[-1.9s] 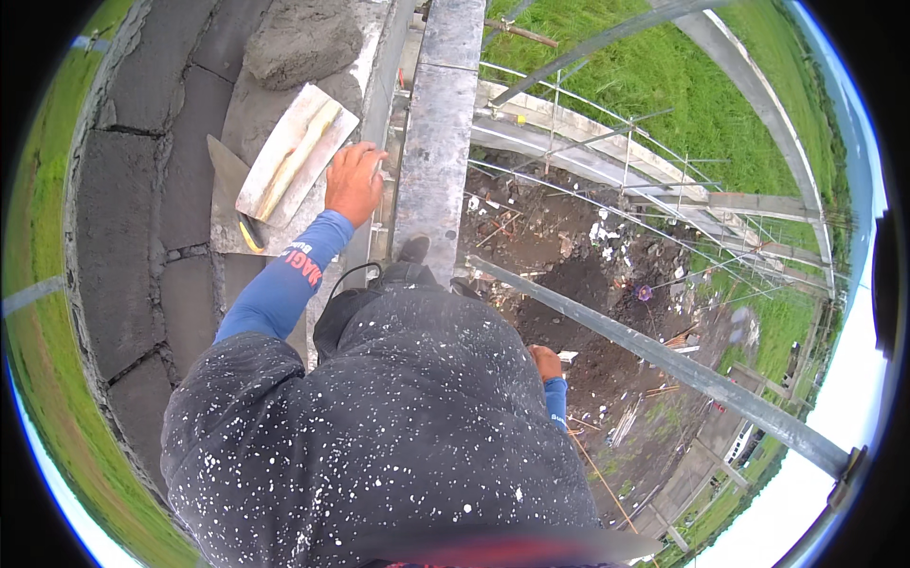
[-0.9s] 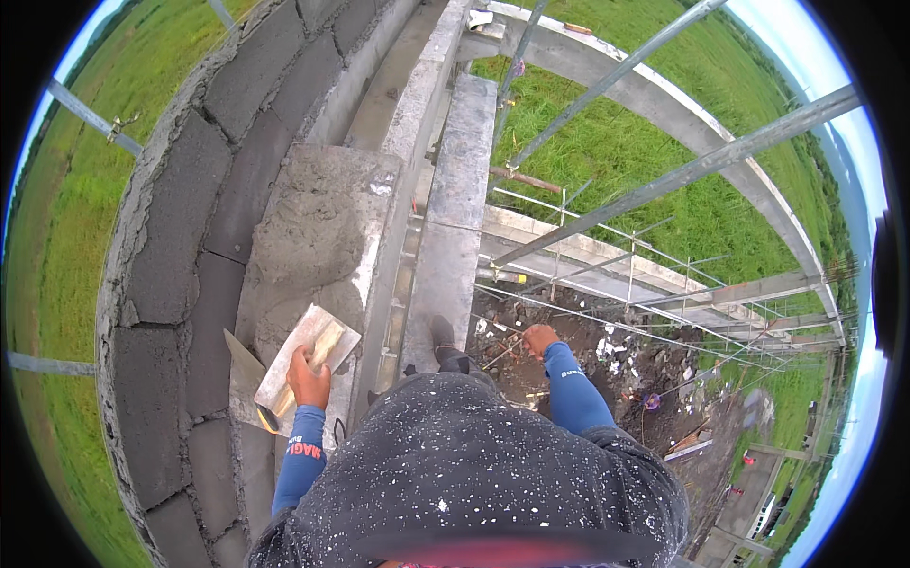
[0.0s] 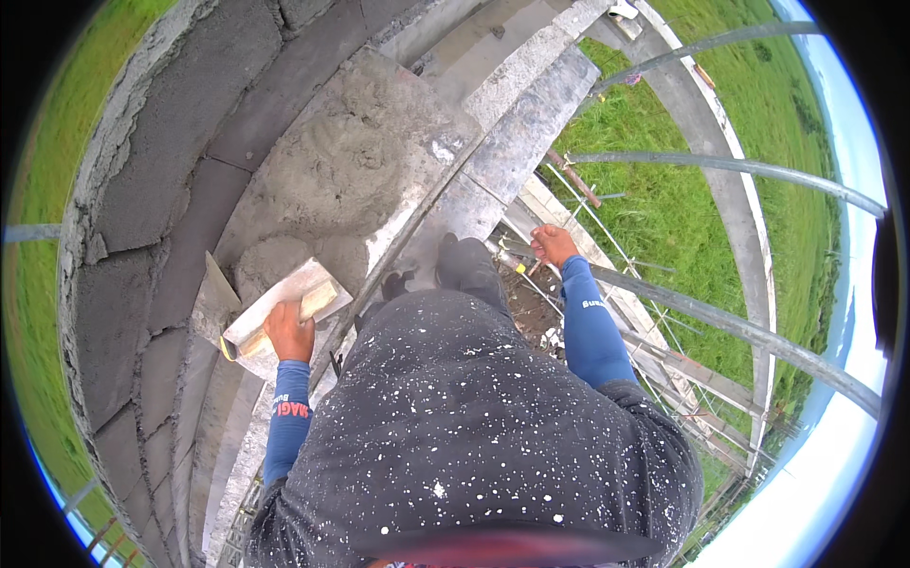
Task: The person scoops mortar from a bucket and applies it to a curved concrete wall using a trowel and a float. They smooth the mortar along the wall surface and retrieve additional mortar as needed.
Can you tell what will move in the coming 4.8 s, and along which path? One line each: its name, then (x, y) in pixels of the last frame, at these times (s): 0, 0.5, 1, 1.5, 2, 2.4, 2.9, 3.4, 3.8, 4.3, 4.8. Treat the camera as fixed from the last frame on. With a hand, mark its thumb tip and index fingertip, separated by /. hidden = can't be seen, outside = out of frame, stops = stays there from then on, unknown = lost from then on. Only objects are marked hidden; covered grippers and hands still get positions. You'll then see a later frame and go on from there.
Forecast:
wooden float with dark rubber face: (286, 311) (282, 329) (279, 372) (289, 360) (293, 328) (265, 416) (280, 478) (324, 487) (341, 507) (267, 494) (233, 463)
yellow sponge: hidden hidden hidden hidden hidden (258, 368) (258, 368) (281, 345) (279, 324) (209, 356) (304, 158)
left hand: (308, 320)/(299, 303) (306, 340)/(287, 328) (300, 370)/(280, 362) (307, 360)/(285, 349) (323, 323)/(306, 313) (278, 406)/(263, 412) (292, 466)/(282, 478) (335, 466)/(327, 476) (349, 487)/(343, 496) (284, 492)/(278, 499) (260, 475)/(254, 483)
right hand: (534, 232)/(533, 238) (493, 72)/(494, 66) (490, 78)/(490, 70) (496, 77)/(494, 73) (480, 57)/(487, 54) (299, 163)/(295, 158) (270, 368)/(262, 368) (282, 353)/(278, 341) (281, 335)/(271, 321) (192, 353)/(187, 349) (287, 170)/(277, 150)

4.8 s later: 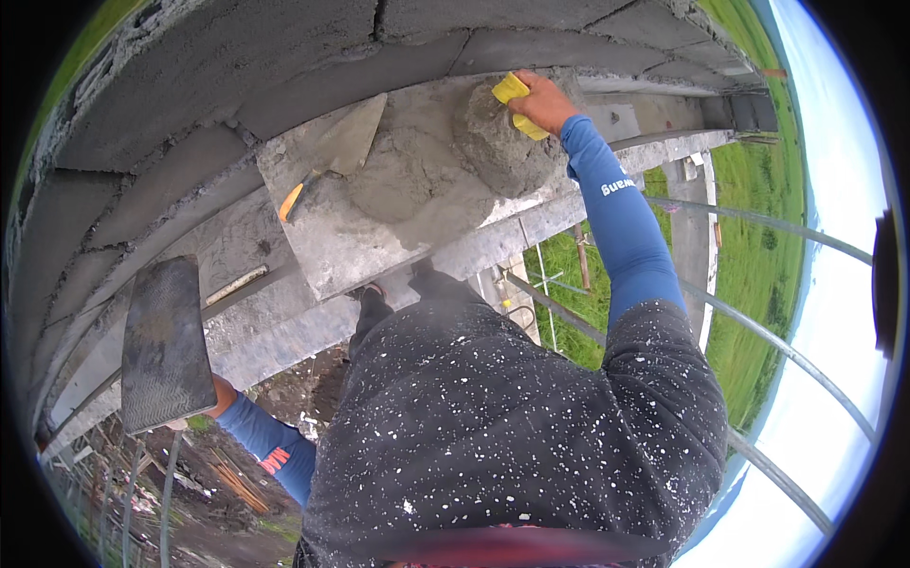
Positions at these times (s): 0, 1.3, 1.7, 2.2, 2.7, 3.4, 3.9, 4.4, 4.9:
wooden float with dark rubber face: (165, 344) (169, 367) (157, 285) (301, 192) (257, 203) (297, 260) (299, 259) (300, 259) (287, 262)
pointed trowel with yellow and black handle: (336, 151) (345, 151) (431, 126) (470, 153) (465, 198) (463, 164) (469, 172) (442, 181) (432, 169)
yellow sponge: (520, 106) (287, 161) stops
left hand: (191, 375)/(178, 381) (181, 390)/(167, 394) (171, 298)/(155, 290) (292, 195)/(287, 174) (257, 207)/(239, 174) (313, 269)/(323, 253) (328, 278)/(324, 249) (328, 280)/(325, 251) (310, 290)/(298, 264)
right hand: (507, 103)/(502, 81) (297, 194)/(307, 182) (454, 186)/(464, 158) (462, 197)/(475, 190) (459, 244)/(460, 243) (469, 190)/(486, 199) (482, 211)/(495, 205) (454, 210)/(458, 214) (466, 190)/(463, 177)

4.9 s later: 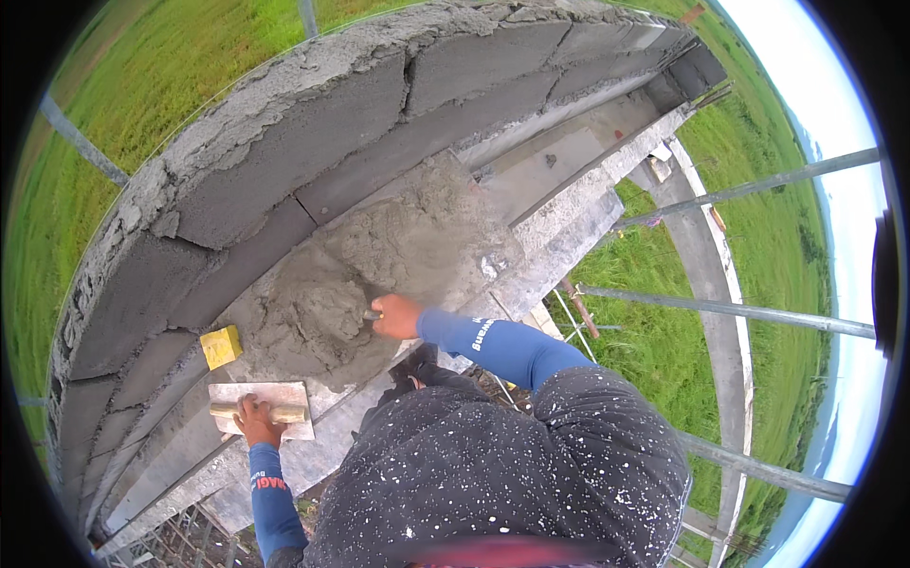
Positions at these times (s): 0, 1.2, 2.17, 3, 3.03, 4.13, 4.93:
wooden float with dark rubber face: (260, 410) (266, 377) (488, 225) (533, 203) (533, 204) (531, 186) (527, 179)
pointed trowel with yellow and black handle: (346, 311) (476, 217) (589, 169) (620, 3) (620, 4) (649, 11) (627, 19)
left hand: (285, 429)/(269, 411) (281, 387)/(260, 373) (493, 233)/(478, 228) (542, 206)/(525, 205) (543, 207)/(525, 206) (542, 191)/(525, 187) (538, 186)/(521, 180)
right hand: (375, 325)/(375, 309) (504, 233)/(495, 222) (606, 190)/(604, 194) (644, 17)/(643, 8) (645, 17)/(644, 10) (667, 30)/(667, 24) (646, 20)/(648, 25)

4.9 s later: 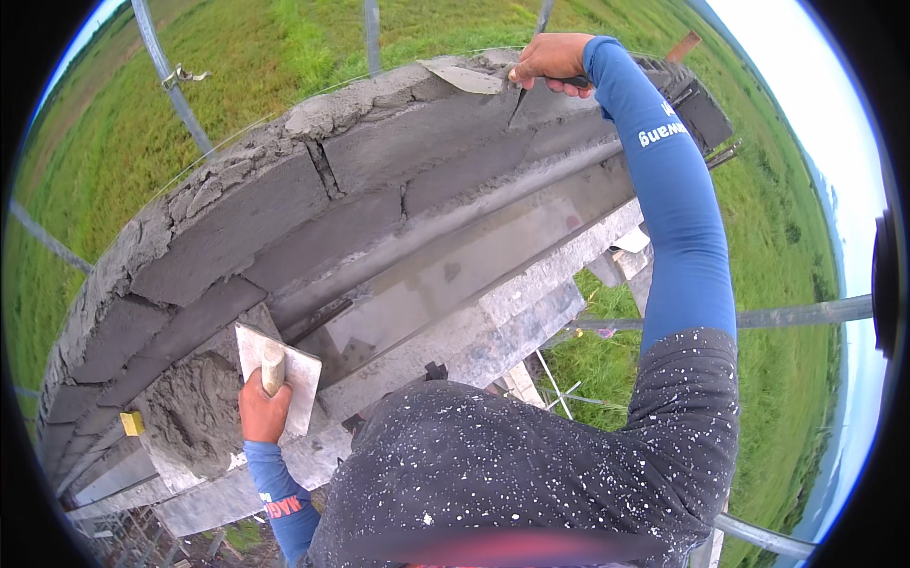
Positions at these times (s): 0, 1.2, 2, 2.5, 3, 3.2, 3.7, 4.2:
wooden float with dark rubber face: (277, 375) (275, 390) (244, 421) (233, 482) (234, 470) (247, 474) (228, 515) (188, 508)
pointed trowel with yellow and black handle: (481, 80) (569, 81) (460, 122) (219, 352) (194, 355) (209, 374) (202, 376) (232, 399)
left hand: (282, 387)/(275, 373) (282, 400)/(274, 386) (256, 432)/(246, 416) (237, 488)/(221, 481) (252, 477)/(237, 470) (245, 478)/(247, 475) (230, 515)/(215, 524) (188, 515)/(170, 522)
right hand: (517, 71)/(532, 79) (588, 84)/(598, 100) (464, 165)/(479, 167) (254, 352)/(249, 339) (216, 350)/(216, 336) (215, 369)/(222, 350) (208, 354)/(206, 348) (244, 389)/(245, 382)

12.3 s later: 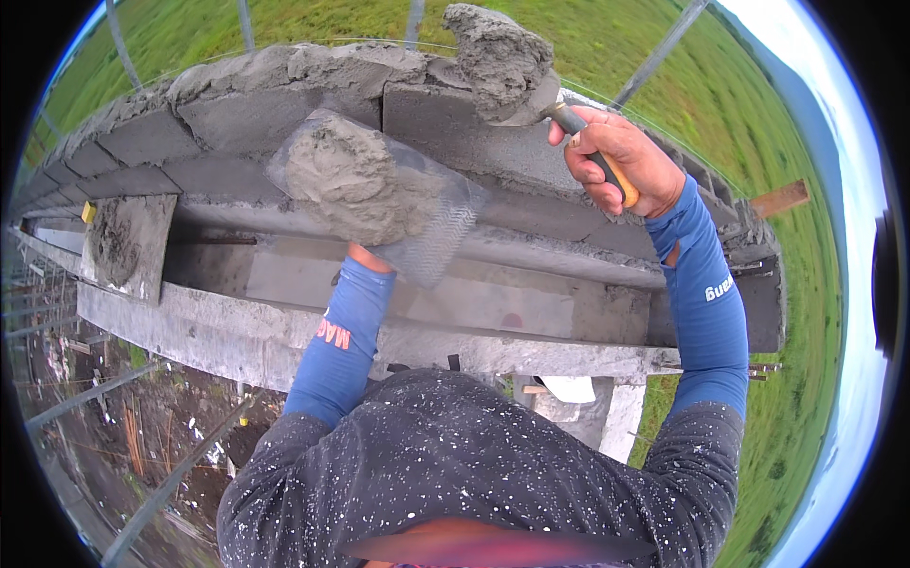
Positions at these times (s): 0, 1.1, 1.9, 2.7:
wooden float with dark rubber face: hidden (378, 205) (431, 193) (355, 228)
pointed trowel with yellow and black handle: (530, 97) (416, 231) (524, 130) (629, 99)
right hand: (580, 144)/(557, 141) (441, 269)/(432, 269) (567, 174)/(544, 175) (651, 155)/(658, 141)

